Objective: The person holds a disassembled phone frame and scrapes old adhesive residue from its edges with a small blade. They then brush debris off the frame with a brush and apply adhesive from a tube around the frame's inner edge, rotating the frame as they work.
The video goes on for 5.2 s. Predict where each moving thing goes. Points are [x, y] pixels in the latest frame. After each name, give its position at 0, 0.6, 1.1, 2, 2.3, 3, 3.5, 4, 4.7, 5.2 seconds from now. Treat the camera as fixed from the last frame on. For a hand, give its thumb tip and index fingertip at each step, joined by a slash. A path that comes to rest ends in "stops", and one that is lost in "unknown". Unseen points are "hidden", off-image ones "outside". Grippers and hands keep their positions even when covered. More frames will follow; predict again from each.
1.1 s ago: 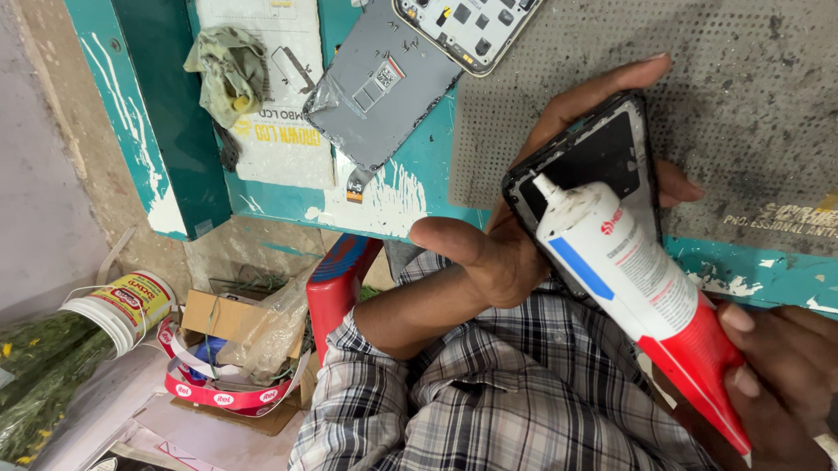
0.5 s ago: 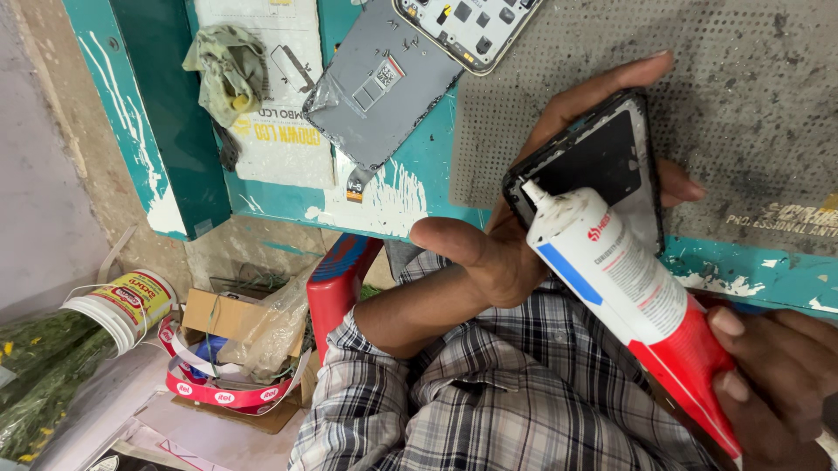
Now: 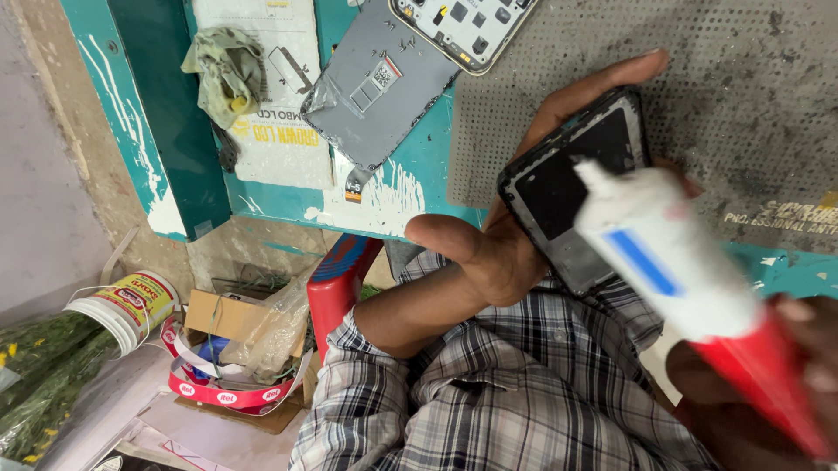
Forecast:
black and silver phone frame: [576, 194] [569, 163] [551, 188] [588, 195] stops
red and white adhesive tube: [694, 288] outside outside [565, 232] [354, 237] [348, 224] [403, 246] [546, 322] [558, 327] [557, 324]
small white tube cap: hidden outside outside outside outside outside outside [824, 348] [723, 296] [720, 321]
left hand: [391, 206]/[589, 83] [360, 183]/[494, 41] [388, 229]/[411, 68] [516, 357]/[461, 185] [345, 239]/[310, 153] [360, 224]/[303, 156] [426, 259]/[366, 145] [562, 369]/[540, 194] [577, 366]/[523, 201] [575, 362]/[507, 198]
right hand: [722, 360]/[732, 344] [834, 346]/outside outside [662, 301]/[637, 263] [471, 82]/[489, 64] unknown

